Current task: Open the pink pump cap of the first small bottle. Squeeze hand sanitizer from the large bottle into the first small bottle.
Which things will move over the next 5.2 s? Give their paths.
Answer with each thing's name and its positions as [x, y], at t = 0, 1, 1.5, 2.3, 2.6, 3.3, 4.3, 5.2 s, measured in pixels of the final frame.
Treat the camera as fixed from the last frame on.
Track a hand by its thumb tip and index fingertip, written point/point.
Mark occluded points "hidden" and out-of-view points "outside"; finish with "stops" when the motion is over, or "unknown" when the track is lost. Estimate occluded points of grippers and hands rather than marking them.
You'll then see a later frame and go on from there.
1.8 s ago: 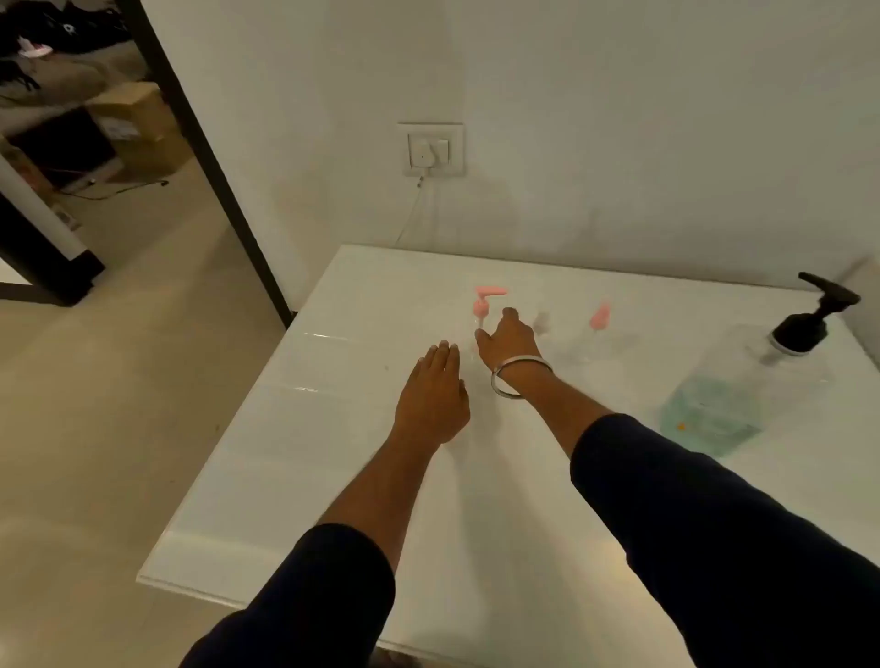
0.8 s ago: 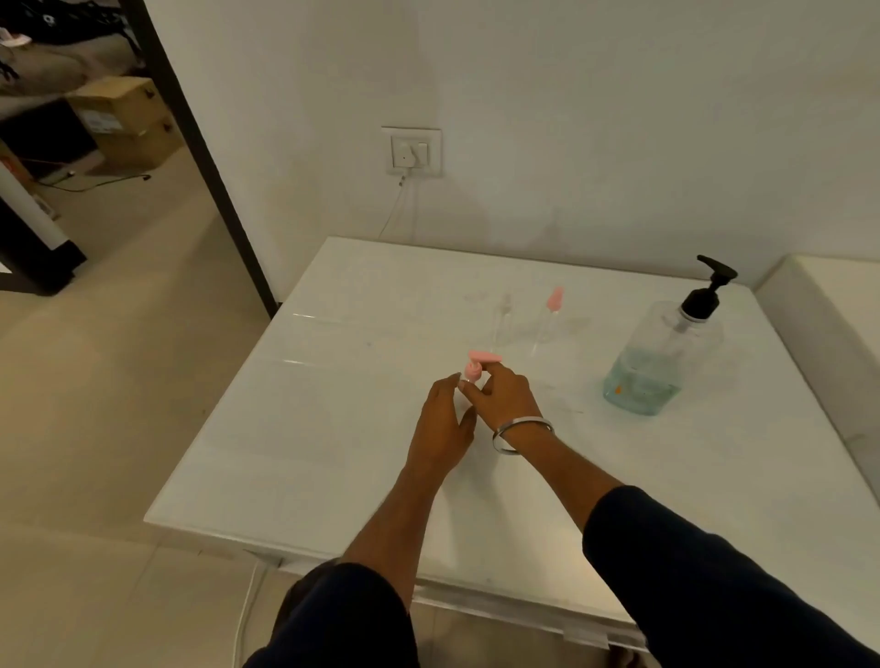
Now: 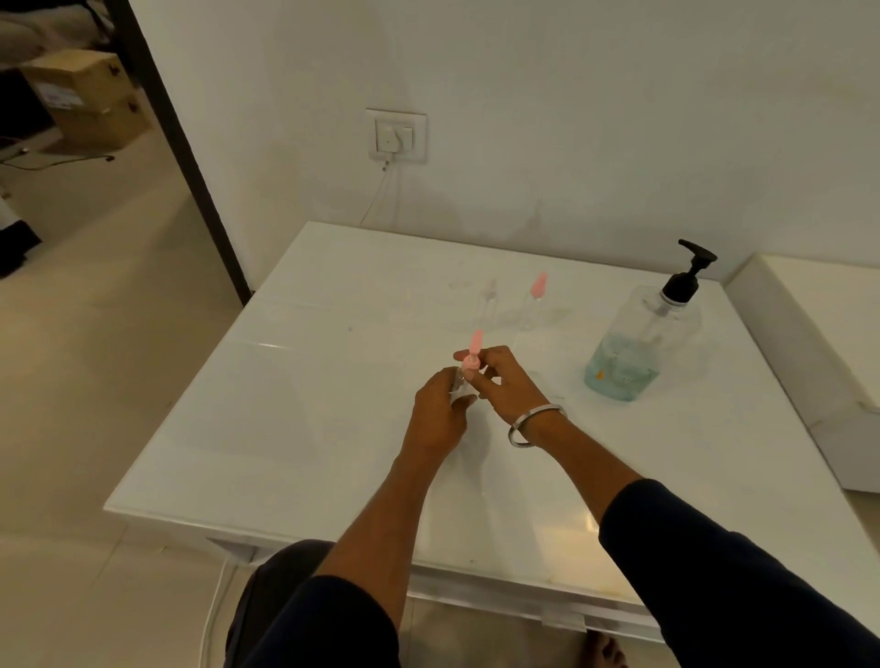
small clear plastic bottle: [462, 388] [461, 387] [462, 385] [464, 382] [467, 383] [470, 378] [558, 332] [633, 274]
pink pump cap with dip tube: [472, 357] [469, 358] [473, 355] [477, 342] [492, 312] [508, 376] hidden hidden
left hand: [469, 390]/[469, 376] [472, 391]/[466, 372] [472, 391]/[465, 372] [472, 388]/[463, 371] [472, 391]/[464, 370] [474, 390]/[466, 369] [572, 346]/[558, 322] [643, 286]/[627, 255]
right hand: [464, 363]/[457, 353] [465, 362]/[475, 351] [466, 358]/[469, 346] [475, 344]/[472, 330] [489, 313]/[485, 299] [506, 382]/[510, 375] [678, 328]/[663, 323] [715, 244]/[670, 245]

